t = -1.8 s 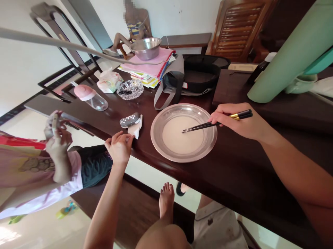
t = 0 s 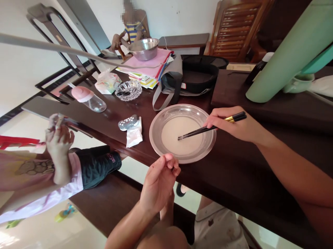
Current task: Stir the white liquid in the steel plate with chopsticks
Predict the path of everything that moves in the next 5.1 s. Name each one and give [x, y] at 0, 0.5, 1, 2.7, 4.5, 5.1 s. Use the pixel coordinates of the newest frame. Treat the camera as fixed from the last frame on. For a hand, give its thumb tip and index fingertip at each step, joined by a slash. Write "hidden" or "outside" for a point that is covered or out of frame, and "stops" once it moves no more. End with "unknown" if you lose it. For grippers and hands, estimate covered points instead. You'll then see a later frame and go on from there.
black and gold chopsticks: [212, 127] [217, 119] [215, 124] [210, 127] [216, 121] [212, 122]
left hand: [166, 156]/[169, 161] [167, 165]/[165, 178] [118, 137]/[126, 138] [178, 193]/[178, 197] unknown

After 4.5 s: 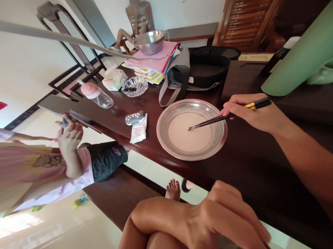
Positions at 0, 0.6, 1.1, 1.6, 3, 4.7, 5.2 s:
black and gold chopsticks: [229, 116] [224, 116] [230, 116] [227, 118] [233, 115] [222, 124] [228, 118]

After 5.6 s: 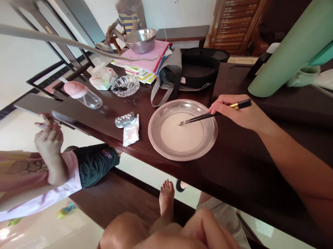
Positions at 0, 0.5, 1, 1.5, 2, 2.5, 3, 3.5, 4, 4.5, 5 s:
black and gold chopsticks: [215, 113] [214, 120] [212, 122] [215, 122] [216, 119] [216, 122] [219, 117] [218, 117] [219, 118] [218, 119] [215, 115]
white tissue: [131, 133] [131, 133] [131, 133] [131, 133] [131, 133] [135, 126] [129, 135] [129, 135] [132, 133] [138, 134] hidden
small gray case with white dots: [125, 120] [125, 120] [125, 120] [125, 120] [125, 120] [125, 120] [127, 120] [120, 111] stops
left hand: [174, 184]/[178, 184] [157, 156]/[158, 162] [153, 160]/[152, 165] [147, 153]/[148, 157] [132, 128]/[134, 124] [134, 128]/[137, 131] [129, 124]/[127, 113] [130, 123]/[133, 118] [125, 127]/[127, 129] [142, 136]/[140, 133] unknown
right hand: [210, 109]/[211, 118] [208, 115]/[209, 124] [207, 117]/[208, 126] [210, 113]/[213, 124] [210, 113]/[212, 124] [211, 114]/[213, 125] [213, 108]/[214, 119] [213, 108]/[215, 120] [213, 107]/[214, 119] [213, 108]/[214, 120] [214, 104]/[213, 115]

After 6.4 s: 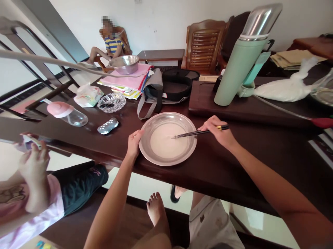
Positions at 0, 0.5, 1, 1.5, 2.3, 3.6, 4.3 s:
black and gold chopsticks: [201, 132] [196, 147] [203, 137] [194, 145] [202, 142] [203, 145] [195, 145]
right hand: [203, 126]/[200, 136] [200, 140]/[199, 147] [205, 133]/[201, 142] [202, 138]/[199, 145] [203, 136]/[200, 146] [205, 137]/[200, 147] [201, 139]/[197, 146]

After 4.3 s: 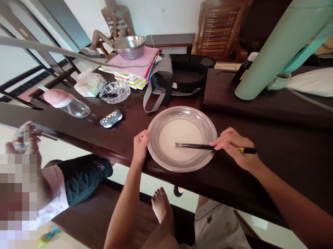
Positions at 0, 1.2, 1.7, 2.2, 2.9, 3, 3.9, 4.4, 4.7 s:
black and gold chopsticks: [215, 147] [221, 146] [222, 138] [215, 146] [219, 139] [228, 144] [228, 141] [213, 149] [216, 150]
right hand: [223, 141]/[218, 149] [226, 138]/[219, 147] [227, 136]/[220, 144] [223, 140]/[217, 148] [226, 138]/[219, 146] [227, 137]/[220, 146] [230, 137]/[223, 146] [221, 146]/[216, 152] [222, 145]/[216, 151]

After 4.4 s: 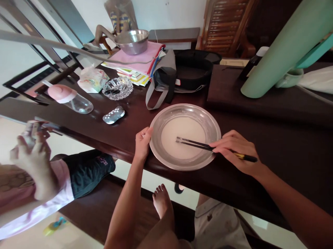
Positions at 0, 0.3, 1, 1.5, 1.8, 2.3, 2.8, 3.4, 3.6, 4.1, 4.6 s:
black and gold chopsticks: [216, 149] [220, 150] [215, 147] [233, 148] [237, 147] [217, 145] [228, 151] [230, 151] [225, 143] [218, 153] [230, 149]
right hand: [225, 145]/[219, 152] [226, 144]/[219, 151] [224, 145]/[218, 150] [234, 141]/[225, 150] [236, 140]/[227, 150] [225, 144]/[219, 150] [229, 144]/[221, 151] [230, 144]/[222, 153] [228, 143]/[220, 151] [224, 146]/[217, 154] [229, 142]/[222, 151]

